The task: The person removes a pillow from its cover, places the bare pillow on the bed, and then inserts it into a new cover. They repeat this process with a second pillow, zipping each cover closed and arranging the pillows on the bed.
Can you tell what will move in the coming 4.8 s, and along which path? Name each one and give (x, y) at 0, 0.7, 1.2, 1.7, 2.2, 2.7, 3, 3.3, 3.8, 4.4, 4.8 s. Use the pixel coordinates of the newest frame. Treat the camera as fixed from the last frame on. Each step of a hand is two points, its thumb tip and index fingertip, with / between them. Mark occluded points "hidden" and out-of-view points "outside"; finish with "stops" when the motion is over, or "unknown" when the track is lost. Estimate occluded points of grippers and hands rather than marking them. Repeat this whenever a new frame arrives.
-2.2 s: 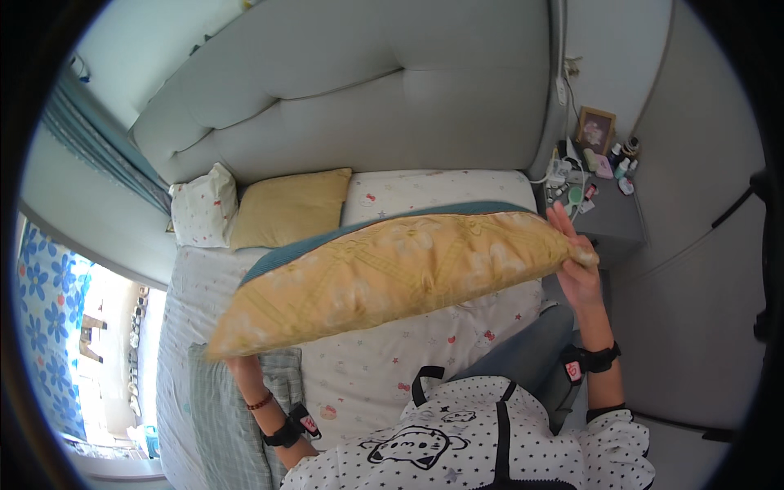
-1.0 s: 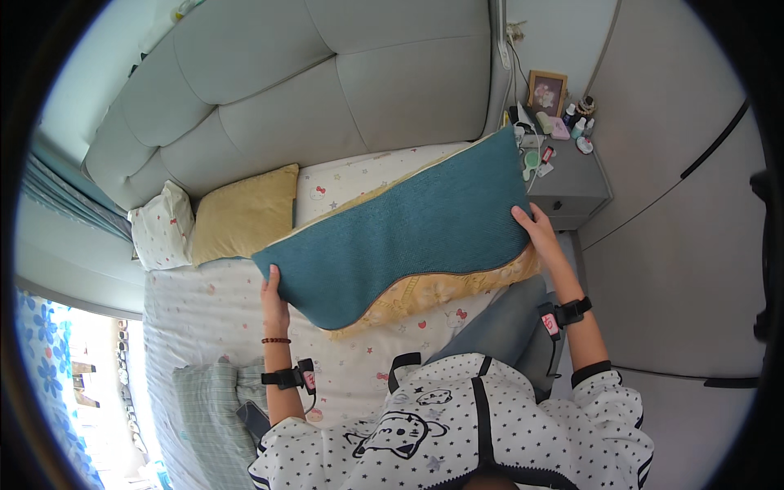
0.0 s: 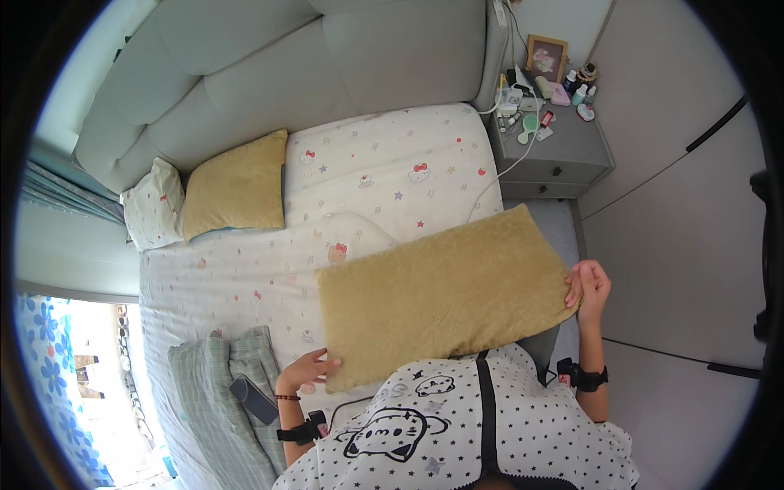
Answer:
yellow and teal pillow cover: (441, 294) (443, 292) (443, 289) (426, 245) (436, 246) (430, 245) (435, 245) (432, 242) (431, 251) (399, 265) (430, 245)
left hand: (339, 359)/(334, 357) (341, 353)/(329, 330) (314, 336)/(319, 340) (295, 297)/(308, 306) (319, 300)/(341, 323) (331, 295)/(355, 324) (326, 304)/(349, 328) (292, 314)/(311, 342) (331, 336)/(318, 327) (308, 332)/(297, 328) (325, 333)/(311, 322)
right hand: (586, 262)/(572, 270) (563, 322)/(558, 338) (584, 300)/(571, 294) (463, 252)/(463, 246) (336, 346)/(373, 330) (356, 323)/(381, 322) (357, 314)/(385, 321) (354, 308)/(375, 314) (343, 313)/(360, 315) (402, 270)/(408, 260) (359, 301)/(348, 290)

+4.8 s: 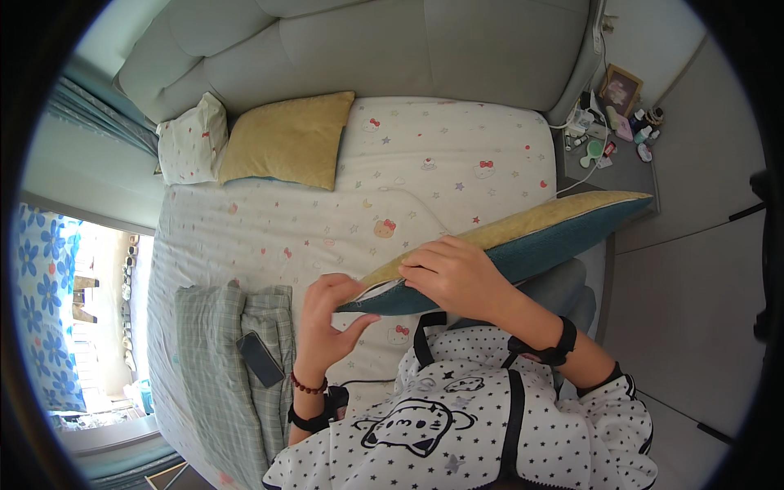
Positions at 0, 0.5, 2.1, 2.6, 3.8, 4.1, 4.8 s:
left hand: (371, 310)/(360, 296) (390, 299)/(383, 292) (396, 305)/(390, 299) (391, 303)/(391, 291) (369, 286)/(362, 292) (360, 290)/(354, 291) (374, 305)/(362, 288)
right hand: (417, 285)/(409, 271) (430, 283)/(419, 269) (421, 298)/(432, 300) (413, 300)/(424, 302) (422, 281)/(421, 263) (375, 296)/(382, 278) (389, 296)/(398, 285)

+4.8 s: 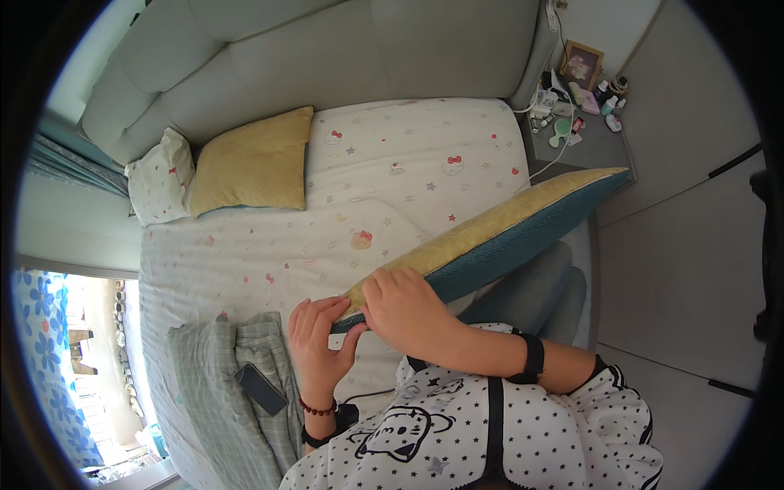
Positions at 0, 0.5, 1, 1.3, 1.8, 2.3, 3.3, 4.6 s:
yellow and teal pillow cover: (481, 245) (482, 246) (479, 249) (478, 249) (487, 246) (483, 246) (485, 249) (453, 251)
left hand: (361, 323)/(346, 307) (368, 320)/(357, 313) (373, 323)/(358, 318) (374, 324)/(359, 316) (381, 309)/(376, 312) (360, 315)/(352, 325) (371, 313)/(365, 317) (336, 304)/(330, 306)
right hand: (375, 311)/(381, 299) (376, 315)/(379, 307) (394, 300)/(403, 297) (393, 303)/(409, 301) (403, 308)/(405, 293) (409, 296)/(411, 287) (382, 313)/(387, 307) (476, 247)/(483, 255)

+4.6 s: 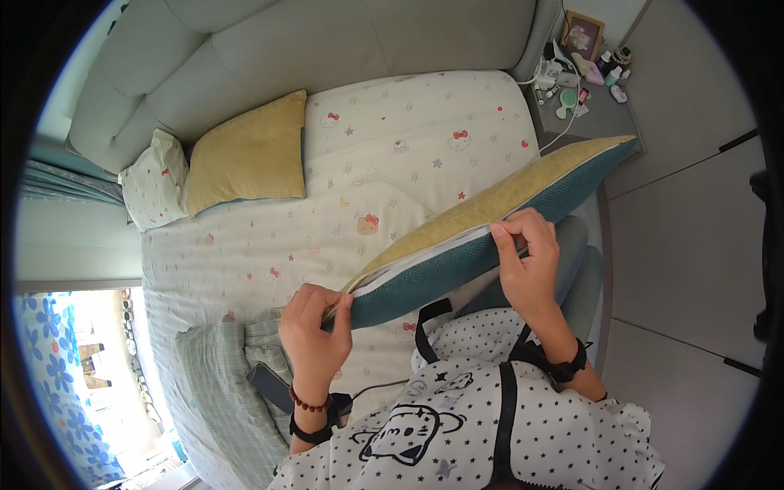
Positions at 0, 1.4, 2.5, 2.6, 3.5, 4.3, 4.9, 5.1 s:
yellow and teal pillow cover: (472, 233) (578, 245) (578, 297) (588, 284) (575, 233) (590, 260) (500, 288) (475, 293)
white inner pillow: hidden (504, 288) (524, 218) (518, 206) (574, 159) (559, 181) (422, 230) (363, 214)
left hand: (347, 298)/(340, 300) (417, 311)/(443, 295) (499, 256)/(483, 207) (487, 237)/(470, 207) (564, 155)/(562, 150) (549, 192)/(545, 180) (309, 235)/(293, 210) (203, 267)/(188, 235)
right hand: (497, 227)/(505, 235) (565, 285)/(569, 273) (564, 278)/(573, 274) (577, 271)/(580, 260) (613, 153)/(602, 142) (610, 165)/(599, 151) (572, 187)/(565, 176) (548, 195)/(541, 189)

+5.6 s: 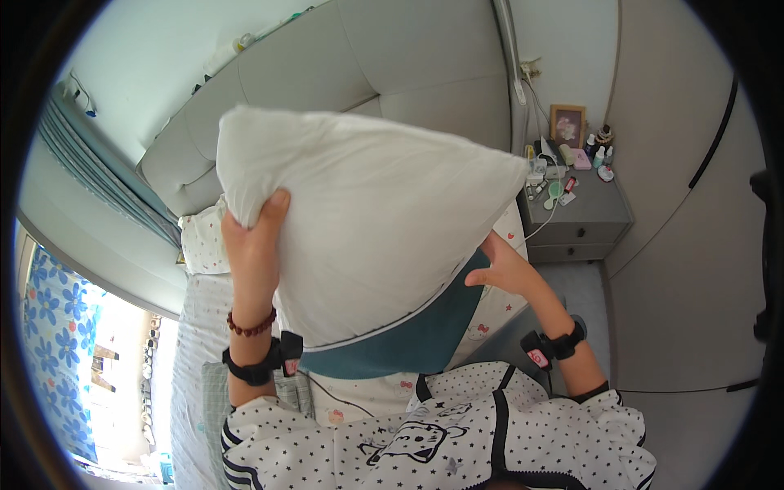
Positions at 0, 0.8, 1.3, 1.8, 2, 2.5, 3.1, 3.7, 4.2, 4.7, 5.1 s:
yellow and teal pillow cover: (416, 343) (434, 311) (431, 309) (409, 292) (392, 265) (264, 338) (277, 364) stops
white inner pillow: (361, 227) (539, 316) (528, 320) (537, 321) (550, 305) (641, 272) (550, 248) (471, 237) (429, 225) (427, 219) (427, 219)
left hand: (277, 194)/(273, 178) (531, 363)/(537, 318) (377, 316)/(388, 322) (328, 270)/(342, 278) (282, 263)/(297, 269) (191, 348)/(189, 353) (386, 307)/(410, 296) (359, 278)/(356, 270) (350, 305)/(339, 302) (350, 337)/(339, 321) (357, 340)/(345, 323)
right hand: (464, 269)/(466, 218) (597, 314)/(590, 311) (583, 289)/(579, 300) (618, 306)/(612, 301) (662, 302)/(648, 297) (743, 280)/(720, 270) (675, 253)/(657, 242) (578, 220)/(563, 221) (494, 234)/(510, 205) (432, 227)/(425, 203) (348, 255)/(351, 253)

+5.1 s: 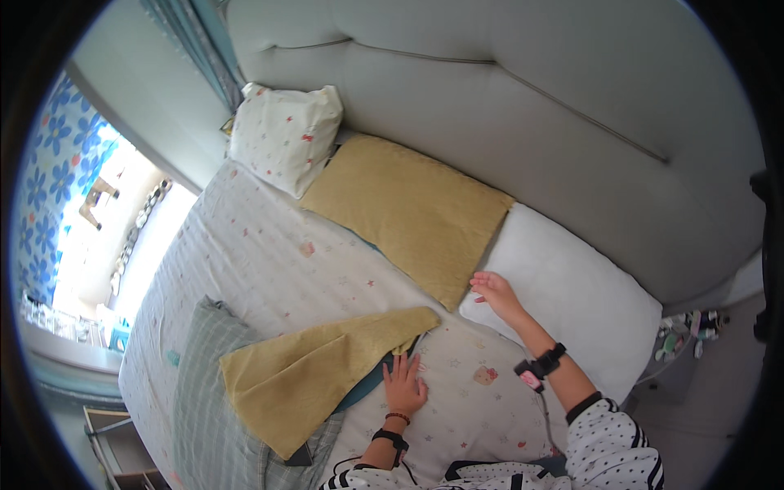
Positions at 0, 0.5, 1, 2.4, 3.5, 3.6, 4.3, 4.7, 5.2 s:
yellow and teal covered pillow: (407, 214) (400, 196) (563, 398) (567, 441) (593, 444) (594, 443) (589, 456) (573, 478) (583, 465)
right hand: (476, 288)/(476, 281) (447, 209)/(441, 204) (690, 422)/(682, 394) (638, 451)/(633, 459) (641, 466)/(649, 465) (642, 464)/(650, 463) (686, 465)/(686, 464) (592, 472)/(613, 444) outside/(517, 474)

